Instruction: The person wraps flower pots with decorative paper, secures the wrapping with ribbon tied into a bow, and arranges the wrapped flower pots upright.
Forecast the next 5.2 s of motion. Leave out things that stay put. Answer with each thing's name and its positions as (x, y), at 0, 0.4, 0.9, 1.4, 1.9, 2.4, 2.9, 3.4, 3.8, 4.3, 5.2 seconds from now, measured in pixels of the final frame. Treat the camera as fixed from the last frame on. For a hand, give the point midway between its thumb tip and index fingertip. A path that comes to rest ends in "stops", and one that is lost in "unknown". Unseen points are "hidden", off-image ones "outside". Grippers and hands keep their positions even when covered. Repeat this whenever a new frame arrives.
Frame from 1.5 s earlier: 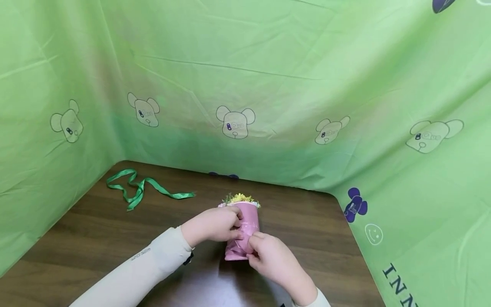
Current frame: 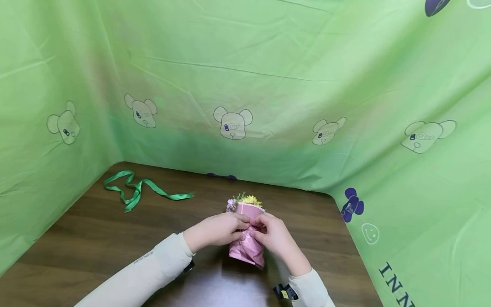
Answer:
green satin ribbon: (140, 185) (140, 185) (140, 185) (140, 185) (140, 185) (140, 185) (140, 185) (140, 185) (141, 186) (142, 189) (146, 196)
left hand: (254, 233) (255, 234) (256, 240) (253, 241) (251, 246) (248, 247) (227, 234) (180, 202) (178, 202) (181, 205) (212, 192)

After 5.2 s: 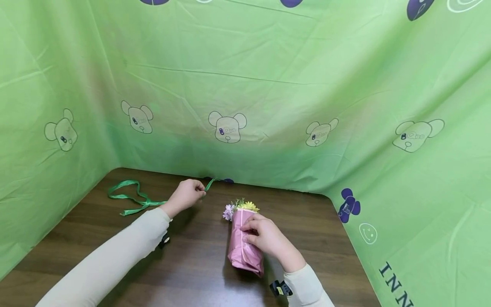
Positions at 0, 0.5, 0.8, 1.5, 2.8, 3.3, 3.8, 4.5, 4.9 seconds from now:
flowers wrapped in pink paper: (244, 238) (244, 238) (245, 239) (244, 239) (232, 250) (230, 246) stops
green satin ribbon: (143, 200) (159, 195) (168, 197) (182, 203) (204, 209) (203, 209) (204, 209) (212, 212) (214, 212)
left hand: (209, 195) (230, 189) (241, 189) (268, 193) (240, 242) (231, 245) (233, 250) stops
right hand: (247, 235) (247, 235) (247, 236) (248, 236) (241, 241) (270, 220) (277, 224) (302, 220) (317, 235)

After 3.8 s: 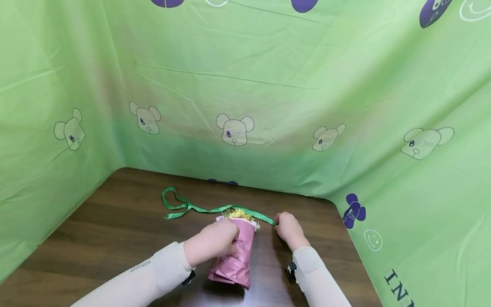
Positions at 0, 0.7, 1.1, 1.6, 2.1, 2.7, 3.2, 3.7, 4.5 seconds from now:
green satin ribbon: (209, 211) (217, 214) stops
left hand: (239, 253) (239, 253) (240, 253) (236, 252) (233, 242) (199, 223) (156, 209) (147, 207) (234, 247)
right hand: (282, 228) (307, 224) (323, 240) (298, 236) (237, 248) (234, 253) (235, 253) (236, 253) (239, 249)

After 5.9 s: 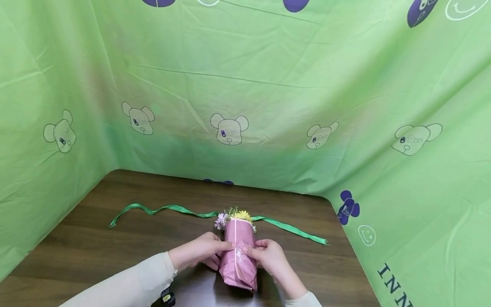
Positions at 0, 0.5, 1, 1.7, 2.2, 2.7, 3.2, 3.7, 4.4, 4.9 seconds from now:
flowers wrapped in pink paper: (239, 251) (239, 252) (235, 213) (229, 207) (229, 208) (229, 208) (230, 218) (231, 235) (230, 239) (229, 239)
green satin ribbon: (212, 215) (212, 215) (212, 215) (212, 215) (212, 215) (207, 217) (181, 215) (207, 247) stops
left hand: (235, 253) (235, 253) (232, 216) (227, 207) (226, 208) (224, 209) (225, 221) (225, 240) (225, 244) (209, 232)
right hand: (255, 251) (253, 253) (246, 217) (237, 209) (239, 210) (240, 209) (241, 220) (243, 238) (237, 236) (234, 238)

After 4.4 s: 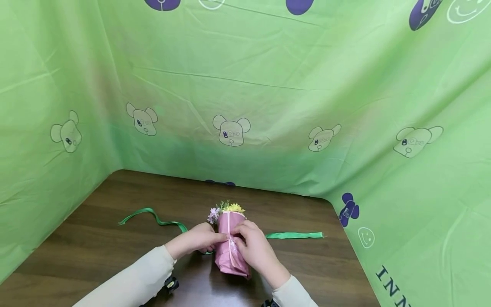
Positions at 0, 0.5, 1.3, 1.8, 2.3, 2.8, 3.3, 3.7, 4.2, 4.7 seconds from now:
green satin ribbon: (208, 250) (208, 250) (207, 249) (206, 250) (205, 249) (218, 226) (231, 227) (236, 227) (236, 226) (242, 227)
left hand: (226, 245) (210, 232) (134, 218) (156, 198) (204, 186) (275, 188) (286, 211) (240, 230) (237, 243) (235, 244)
right hand: (238, 236) (235, 238) (235, 238) (235, 238) (235, 239) (235, 239) (235, 240) (237, 240) (240, 240) (271, 249)

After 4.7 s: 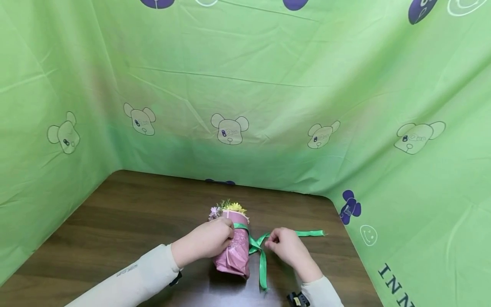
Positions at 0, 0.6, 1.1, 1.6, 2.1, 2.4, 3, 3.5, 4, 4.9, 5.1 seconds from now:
left hand: (234, 244) (237, 247) (237, 247) (236, 247) (235, 250) (235, 251) (235, 252) (236, 250) (237, 247) (241, 233) (237, 237)
right hand: (271, 248) (277, 268) (307, 265) (324, 245) (324, 236) (310, 220) (264, 181) (203, 192) (238, 210) (241, 232) (241, 232)

